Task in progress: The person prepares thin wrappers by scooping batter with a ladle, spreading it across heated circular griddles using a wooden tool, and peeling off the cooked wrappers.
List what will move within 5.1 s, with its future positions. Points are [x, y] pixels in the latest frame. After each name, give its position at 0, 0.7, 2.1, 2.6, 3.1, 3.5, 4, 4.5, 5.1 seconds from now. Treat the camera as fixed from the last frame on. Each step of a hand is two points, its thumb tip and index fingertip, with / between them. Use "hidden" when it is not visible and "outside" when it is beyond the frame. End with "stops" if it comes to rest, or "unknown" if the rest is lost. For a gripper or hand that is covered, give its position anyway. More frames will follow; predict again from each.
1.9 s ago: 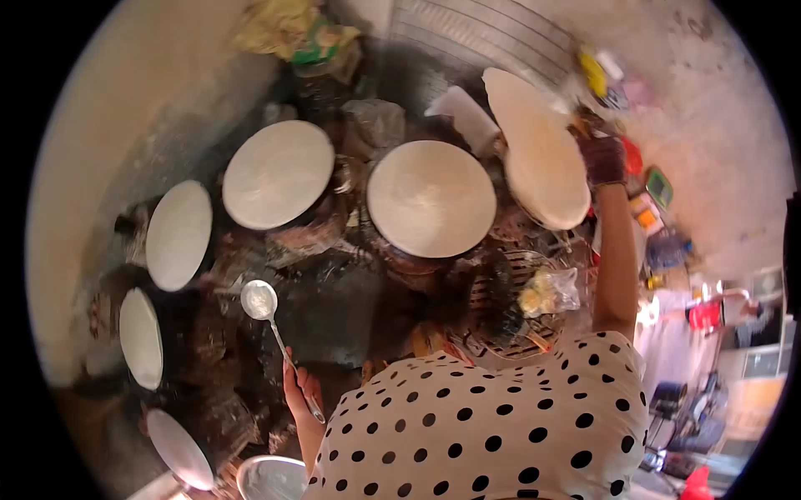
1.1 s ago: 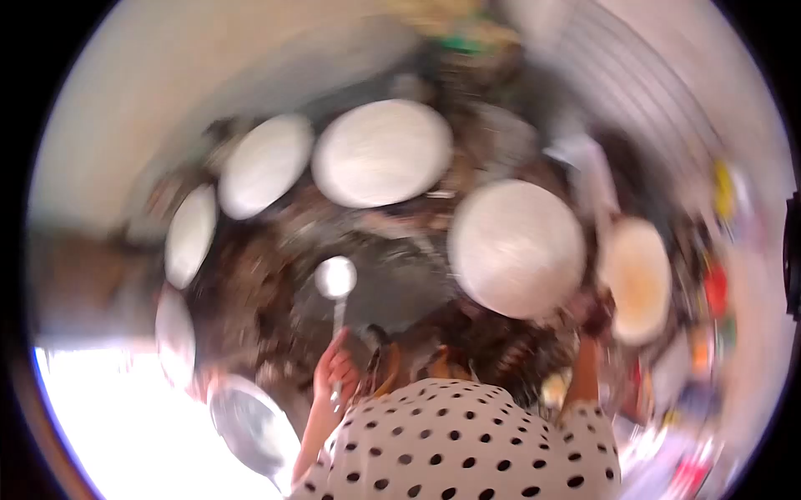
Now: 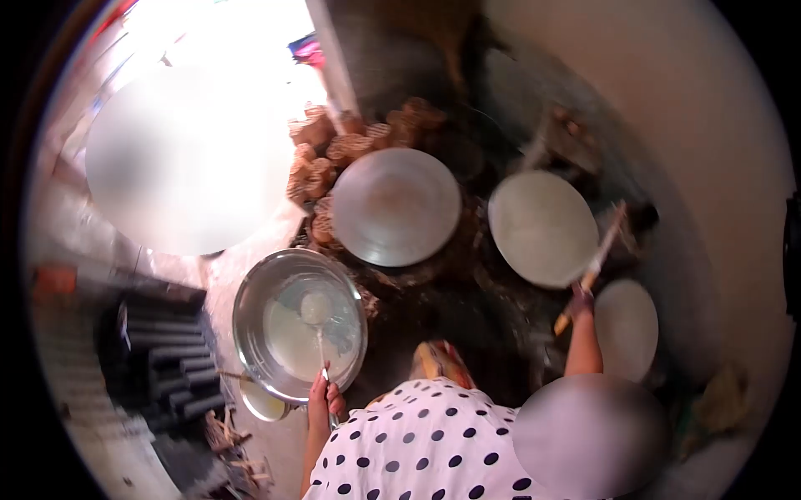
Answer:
metal ladle: [320, 340] [315, 396] [286, 383] [286, 383] [286, 383] [286, 383] [286, 383] [286, 383] [262, 372]
long wooden spreader: [595, 265] hidden hidden hidden [249, 349] [262, 356] [280, 339] [295, 339] [307, 297]
left hand: [322, 376]/[326, 362] [326, 409]/[327, 398] unknown
right hand: [575, 281]/[575, 291] [331, 304]/[339, 301] unknown

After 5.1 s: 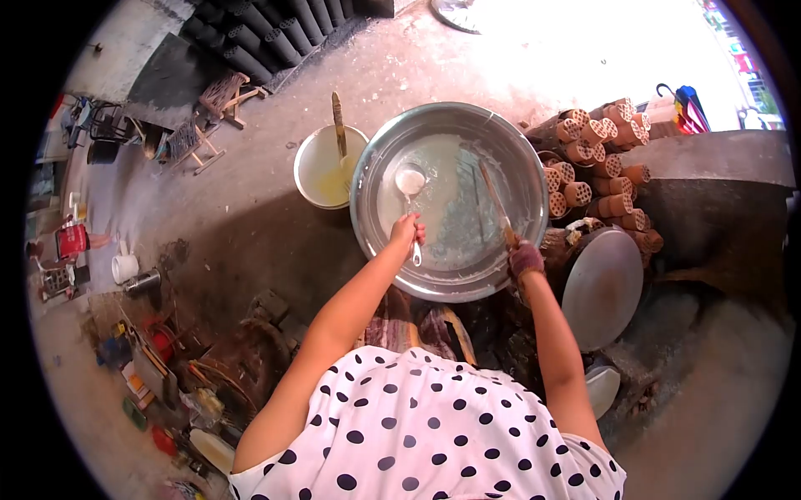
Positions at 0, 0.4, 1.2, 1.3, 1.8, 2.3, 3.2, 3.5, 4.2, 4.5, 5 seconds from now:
metal ladle: [411, 210] [417, 178] [428, 179] [425, 185] [439, 185] [493, 363] [414, 295] [427, 287] [621, 351] [661, 374] [651, 347]
long wooden spreader: [502, 215] [449, 198] [461, 226] [466, 248] [447, 229] [460, 277] [535, 289] [539, 266] [571, 347] [616, 394] [606, 367]
left hand: [416, 214]/[419, 218] [423, 200]/[426, 198] [409, 203]/[411, 198] [402, 208]/[403, 202] [425, 200]/[430, 203] [429, 337]/[436, 307] [383, 276]/[399, 254] [391, 254]/[411, 249] [587, 309]/[592, 311] [629, 345]/[628, 341] [624, 328]/[622, 322]
right hand: [511, 247]/[513, 241] [468, 214]/[472, 218] [475, 261]/[475, 255] [482, 284]/[480, 280] [452, 259]/[448, 261] [481, 337]/[475, 329] [547, 353]/[528, 343] [551, 332]/[561, 315] [545, 384]/[564, 376] [578, 427]/[591, 425] [578, 395]/[587, 392]

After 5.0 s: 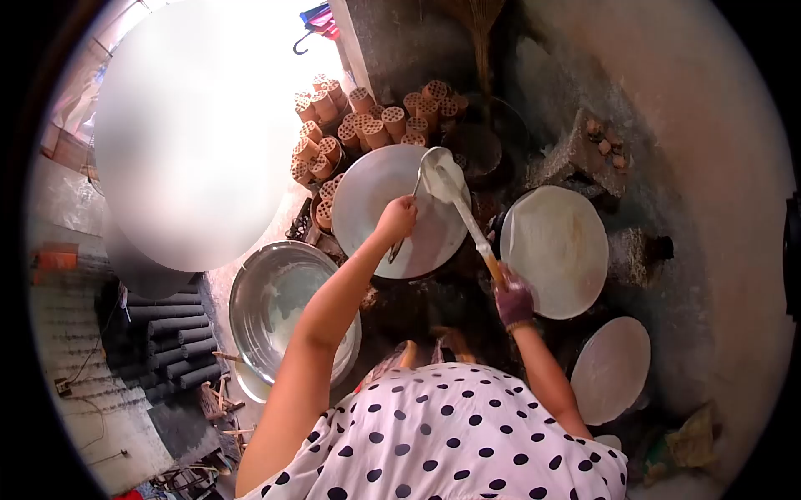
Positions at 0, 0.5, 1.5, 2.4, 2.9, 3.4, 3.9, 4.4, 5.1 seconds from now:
metal ladle: [418, 187] [292, 184] [304, 365] [301, 376] [304, 378] [305, 376] [313, 369] [323, 365] [294, 376]
long wooden spreader: [476, 232] [459, 227] [425, 197] [425, 193] [403, 201] [396, 216] [421, 205] [415, 209] [368, 260]
left hand: [417, 207]/[419, 203] [307, 220]/[295, 201] [310, 371]/[311, 377] [311, 382]/[316, 388] [313, 383]/[317, 387] [317, 384]/[320, 387] [327, 380]/[332, 385] [335, 380]/[339, 381] [306, 394]/[310, 393]
right hand: [498, 281]/[503, 265] [456, 269]/[462, 259] [434, 234]/[436, 222] [453, 221]/[454, 208] [433, 226]/[432, 211] [437, 231]/[432, 218] [444, 220]/[437, 207] [438, 218]/[436, 206] [374, 298]/[372, 299]

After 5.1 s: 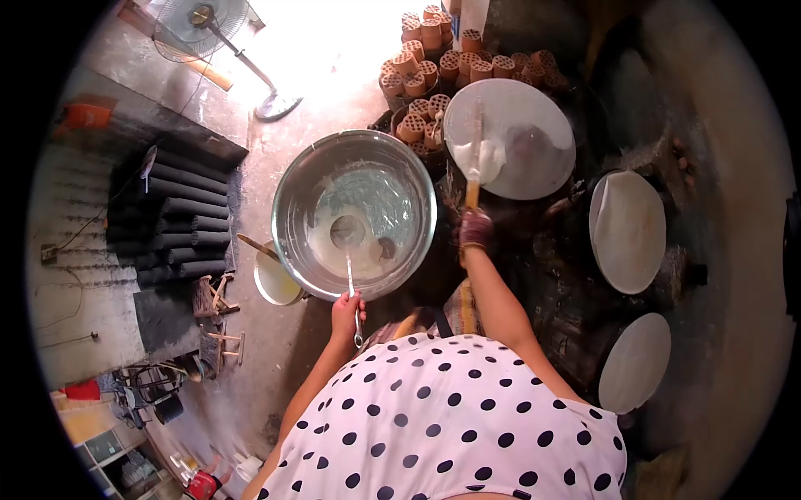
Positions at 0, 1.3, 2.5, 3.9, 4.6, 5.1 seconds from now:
metal ladle: [349, 269] [384, 239] [432, 217] [489, 165] [439, 216] [542, 213]
long wooden spreader: [474, 169] [538, 201] [542, 175] [519, 196] [548, 225] [603, 163]
left hand: [357, 292]/[359, 293] [388, 275]/[390, 266] [431, 258]/[436, 249] [486, 176]/[494, 177] [413, 245]/[429, 239] [519, 255]/[520, 246]
right hand: [467, 209]/[464, 210] [536, 223]/[531, 229] [541, 208]/[547, 198] [521, 225]/[517, 221] [531, 261]/[541, 257] [609, 196]/[613, 199]

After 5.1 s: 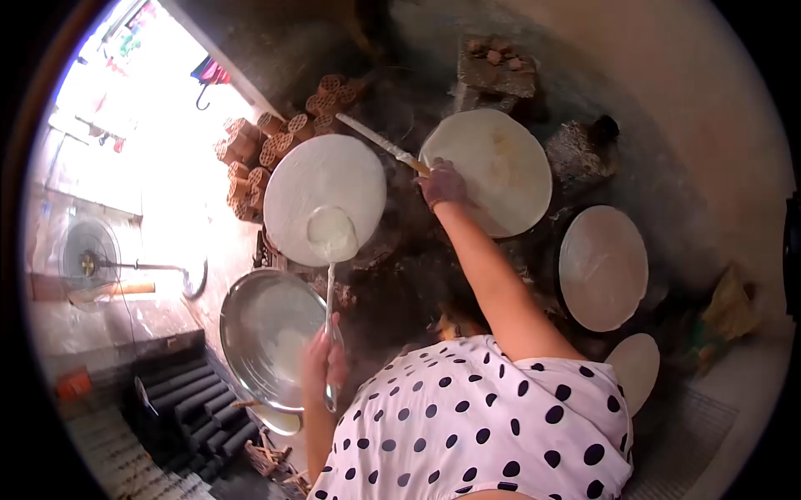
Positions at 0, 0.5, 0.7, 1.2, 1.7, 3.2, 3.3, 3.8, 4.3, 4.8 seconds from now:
metal ladle: [330, 281] [475, 277] [564, 343] [595, 468] [596, 491] [526, 171] [522, 167] [483, 128] [405, 139] [381, 212]
long wooden spreader: [394, 150] [699, 261] [709, 455] outside outside [560, 228] [558, 223] [527, 193] [539, 201] [533, 185]
thin round wrapper: [488, 172] [639, 233] [706, 386] outside outside outside outside outside hidden hidden
left hand: [330, 335]/[337, 320] [446, 323]/[454, 303] [513, 380]/[529, 366] [578, 473]/[581, 472] [585, 498]/[585, 494] [513, 181]/[506, 186] [505, 184]/[498, 185] [467, 155]/[473, 140] [393, 177]/[398, 165] [374, 261]/[381, 246]
right hand: [424, 171]/[434, 168] [673, 262]/[670, 264] [710, 439]/[706, 442] outside outside [561, 275]/[570, 265] [555, 268]/[565, 260] [518, 232]/[524, 231] [532, 229]/[537, 222] [533, 216]/[539, 213]

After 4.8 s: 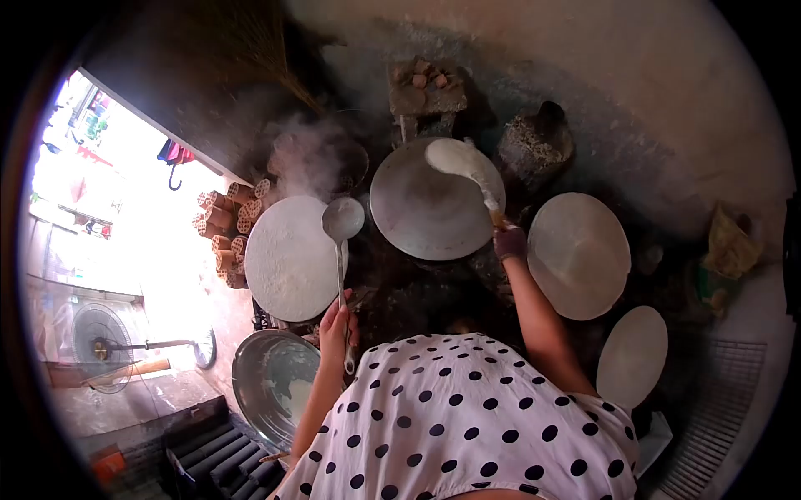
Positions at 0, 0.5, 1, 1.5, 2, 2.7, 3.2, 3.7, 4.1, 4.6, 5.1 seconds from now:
metal ladle: [342, 262] [363, 283] [366, 300] [366, 291] [356, 291] [368, 341] [355, 347] [340, 371] [339, 366] [361, 340] [380, 319]
long wooden spreader: [487, 195] [473, 186] [449, 187] [441, 201] [448, 178] [465, 202] [457, 228] [430, 261] [480, 262] [495, 238] [489, 206]
left hand: [344, 307]/[349, 292] [371, 326]/[374, 310] [376, 340]/[378, 323] [381, 332]/[379, 316] [374, 328]/[372, 313] [390, 372]/[386, 359] [372, 376]/[370, 361] [352, 403]/[353, 387] [348, 399]/[351, 383] [368, 375]/[371, 358] [382, 359]/[386, 341]
right hand: [493, 225]/[500, 220] [487, 212]/[491, 210] [470, 214]/[475, 208] [477, 221]/[473, 208] [484, 203]/[478, 194] [497, 208]/[488, 199] [478, 258]/[477, 267] [429, 286]/[429, 291] [481, 289]/[482, 298] [501, 262]/[500, 271] [500, 230]/[494, 246]

